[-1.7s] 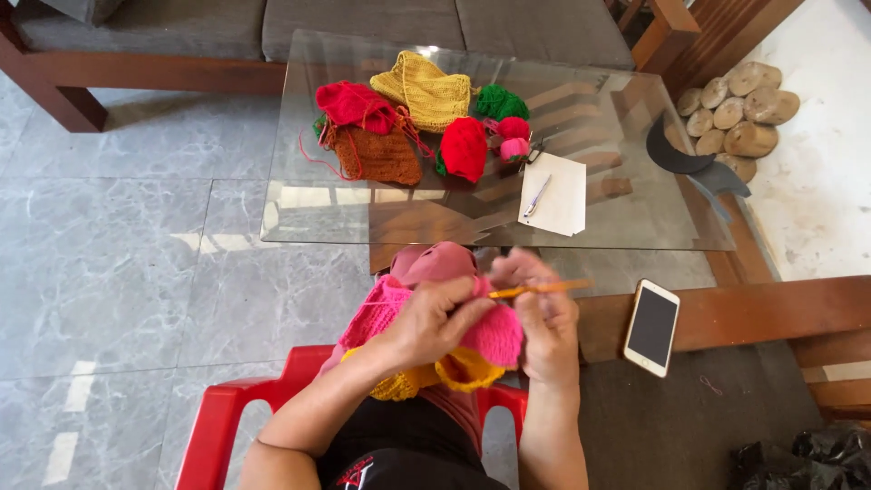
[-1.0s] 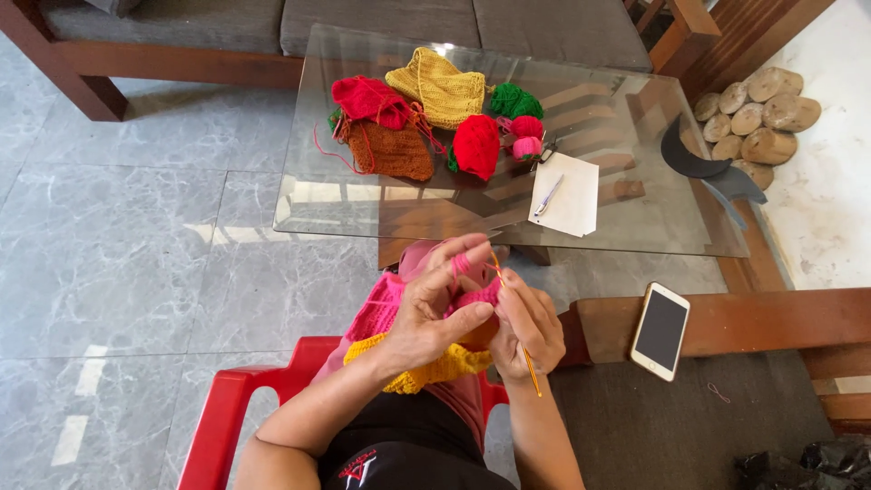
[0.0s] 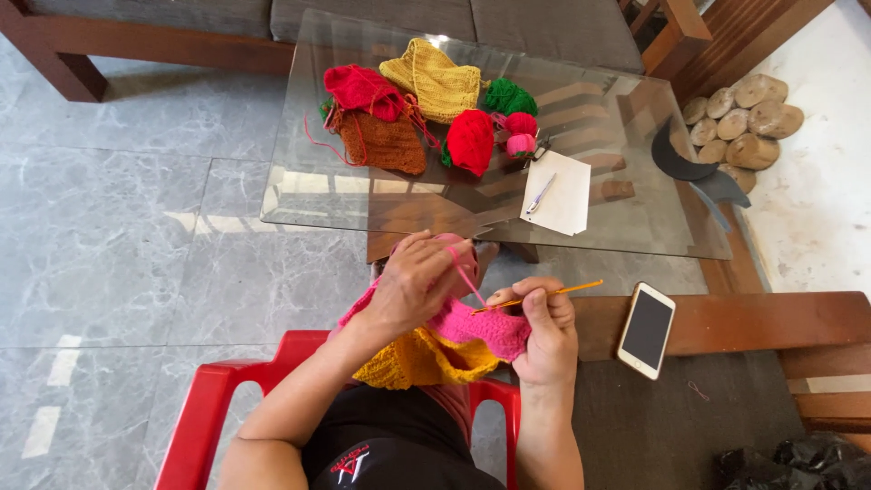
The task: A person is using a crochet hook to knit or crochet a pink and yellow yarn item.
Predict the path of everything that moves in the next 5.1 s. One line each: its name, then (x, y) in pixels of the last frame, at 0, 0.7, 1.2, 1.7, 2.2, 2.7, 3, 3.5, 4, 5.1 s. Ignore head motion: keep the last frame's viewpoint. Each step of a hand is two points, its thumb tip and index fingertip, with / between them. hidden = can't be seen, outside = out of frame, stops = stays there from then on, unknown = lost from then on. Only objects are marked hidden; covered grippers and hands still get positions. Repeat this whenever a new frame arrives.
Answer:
orange crochet hook: (538, 297) (538, 295) (555, 300) (560, 311) (561, 316) (533, 348) (515, 353) (533, 360) (526, 314) (539, 335)
pink and yellow crochet piece: (438, 338) (439, 346) (448, 345) (436, 343) (436, 343) (429, 343) (420, 344) (418, 345) (423, 345) (438, 349)
left hand: (465, 273)/(466, 262) (453, 303)/(458, 299) (447, 291)/(484, 292) (482, 327)/(491, 266) (481, 329)/(496, 265) (470, 314)/(486, 265) (482, 310)/(476, 250) (474, 309)/(474, 258) (490, 323)/(487, 282) (501, 332)/(487, 236)
right hand: (538, 290)/(521, 290) (537, 290)/(521, 294) (552, 297)/(535, 299) (548, 307)/(528, 306) (544, 312)/(525, 311) (509, 328)/(507, 315) (499, 330)/(497, 314) (514, 349)/(511, 328) (509, 305)/(497, 303) (517, 322)/(510, 314)

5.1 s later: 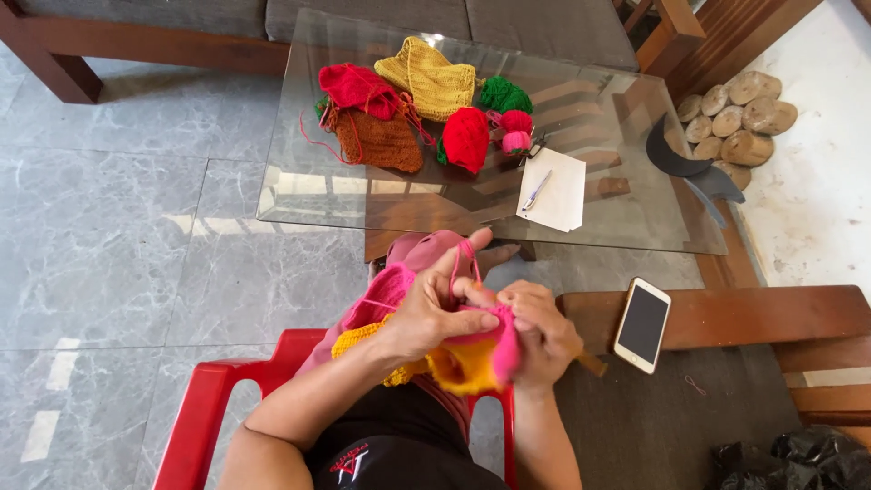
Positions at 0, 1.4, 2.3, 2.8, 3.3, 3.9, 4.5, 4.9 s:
orange crochet hook: (535, 327) (558, 312) (526, 310) (504, 316) (527, 336) (543, 358) (556, 325) (548, 343)
left hand: (498, 325)/(483, 231) (479, 318)/(496, 263) (490, 307)/(479, 239) (490, 302)/(473, 232) (486, 318)/(484, 247) (455, 316)/(484, 281) (487, 321)/(492, 268) (469, 328)/(490, 282)
right hand: (514, 315)/(506, 307) (550, 308)/(538, 310) (506, 302)/(498, 294) (486, 309)/(489, 294) (518, 343)/(506, 323) (540, 355)/(525, 347) (560, 329)/(543, 317) (542, 348)/(527, 336)

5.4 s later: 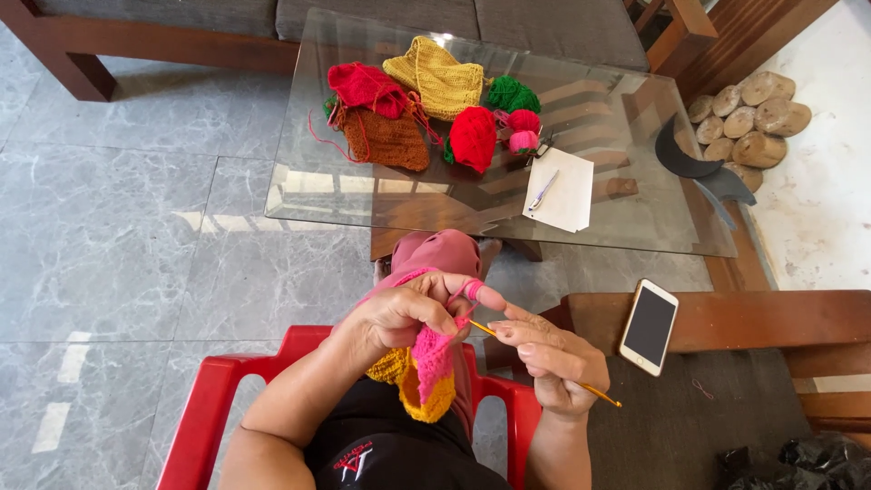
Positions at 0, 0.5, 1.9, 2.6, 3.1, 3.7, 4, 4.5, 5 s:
orange crochet hook: (543, 362) (534, 294) (571, 299) (539, 331) (561, 305) (549, 331) (516, 346) (553, 350) (545, 311)
pink and yellow crochet piece: (425, 361) (438, 342) (457, 334) (440, 335) (441, 343) (436, 343) (430, 340) (436, 340) (438, 338)
left hand: (452, 333)/(500, 304) (506, 310)/(503, 262) (461, 282)/(456, 287) (513, 314)/(482, 218) (494, 337)/(490, 236) (484, 324)/(491, 249) (485, 299)/(478, 229) (482, 308)/(483, 249) (486, 311)/(489, 264)
right hand: (539, 362)/(527, 354) (535, 288)/(520, 293) (544, 293)/(524, 294) (525, 310)/(526, 297) (558, 301)/(539, 303) (518, 314)/(507, 310) (492, 314)/(494, 305) (525, 330)/(517, 317) (528, 300)/(516, 294)

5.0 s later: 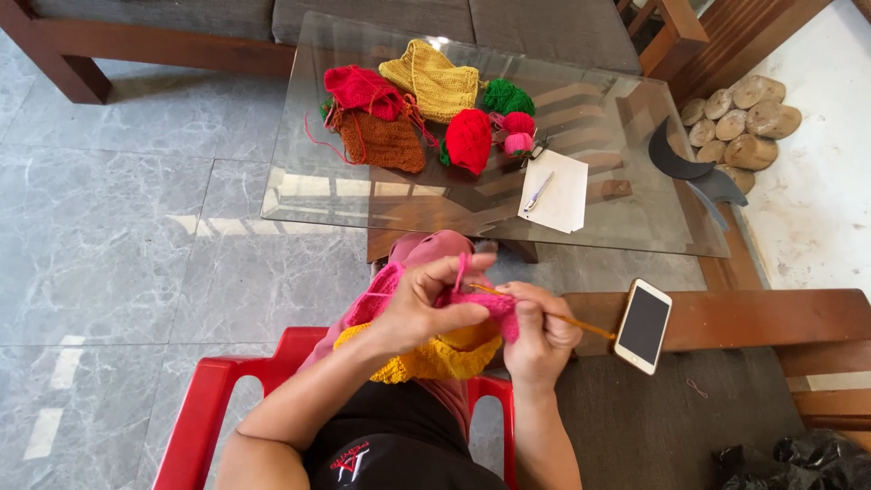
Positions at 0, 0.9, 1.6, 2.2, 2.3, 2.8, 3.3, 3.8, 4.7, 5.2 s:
orange crochet hook: (542, 310) (545, 329) (519, 338) (559, 341) (566, 340) (562, 310) (531, 320) (518, 323) (526, 339) (524, 344)
left hand: (483, 310)/(486, 264) (508, 314)/(472, 217) (499, 316)/(463, 222) (488, 315)/(485, 236) (487, 313)/(487, 238) (484, 314)/(490, 247) (490, 300)/(474, 233) (484, 311)/(480, 242) (475, 300)/(476, 241) (472, 291)/(471, 237)
right hand: (525, 299)/(513, 293) (528, 316)/(525, 305) (499, 310)/(504, 306) (539, 324)/(529, 317) (545, 323)/(534, 317) (556, 306)/(538, 307) (512, 313)/(505, 302) (505, 324)/(496, 309) (520, 329)/(512, 324) (509, 337)/(505, 326)

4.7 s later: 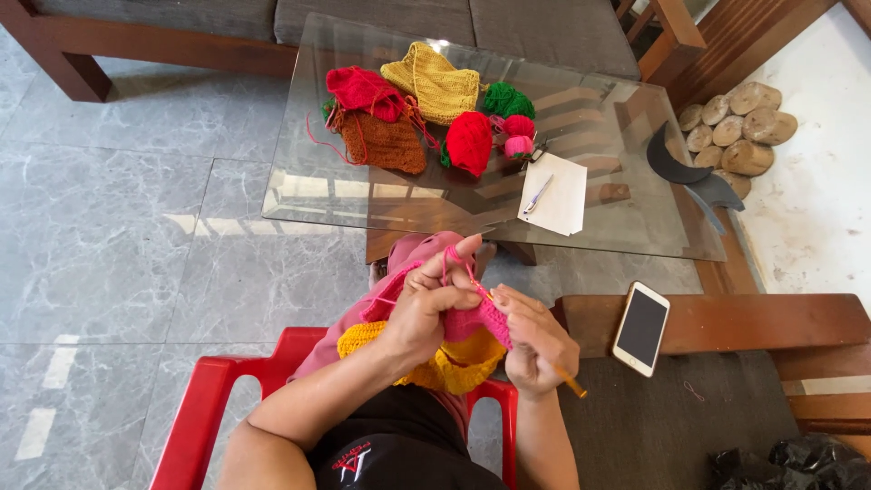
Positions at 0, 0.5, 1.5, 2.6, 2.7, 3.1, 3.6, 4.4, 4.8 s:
orange crochet hook: (528, 339) (525, 344) (527, 326) (529, 353) (534, 360) (556, 366) (554, 359) (554, 305) (562, 309)
pink and yellow crochet piece: (435, 340) (436, 339) (434, 339) (440, 340) (440, 340) (444, 343) (438, 351) (444, 339) (455, 337)
left hand: (477, 300)/(478, 241) (473, 291)/(472, 238) (490, 297)/(482, 244) (477, 286)/(478, 256) (475, 286)/(476, 261) (479, 296)/(473, 285) (474, 327)/(473, 297) (493, 302)/(471, 218) (447, 269)/(458, 284)
right hand: (522, 329)/(513, 324) (511, 337)/(507, 326) (520, 329)/(512, 315) (519, 345)/(518, 331) (519, 346)/(517, 335) (546, 353)/(539, 351) (547, 348)/(537, 347) (553, 297)/(536, 297) (569, 303)/(551, 307)

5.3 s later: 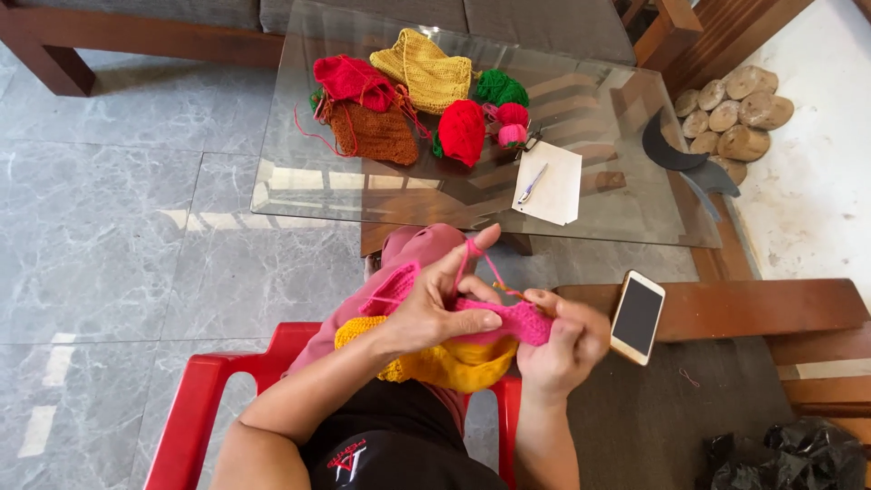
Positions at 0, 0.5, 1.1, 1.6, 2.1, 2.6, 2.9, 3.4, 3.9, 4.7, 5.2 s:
orange crochet hook: (563, 317) (560, 314) (524, 339) (538, 345) (518, 307) (553, 300) (538, 324) (522, 323) (563, 326) (546, 307) (526, 324)
left hand: (499, 330)/(494, 231) (482, 316)/(491, 237) (467, 298)/(476, 268) (466, 296)/(465, 233) (489, 312)/(488, 247) (442, 302)/(437, 299) (505, 324)/(472, 212) (488, 322)/(474, 225) (481, 305)/(488, 252) (432, 306)/(463, 214) (507, 307)/(450, 208)
right hand: (574, 312)/(558, 312) (575, 309)/(555, 308) (511, 332)/(510, 315) (527, 337)/(523, 323) (514, 300)/(499, 295) (564, 295)/(543, 298) (523, 310)/(516, 308) (513, 325)/(503, 309) (555, 323)/(543, 314) (554, 303)/(537, 307) (505, 318)/(507, 306)

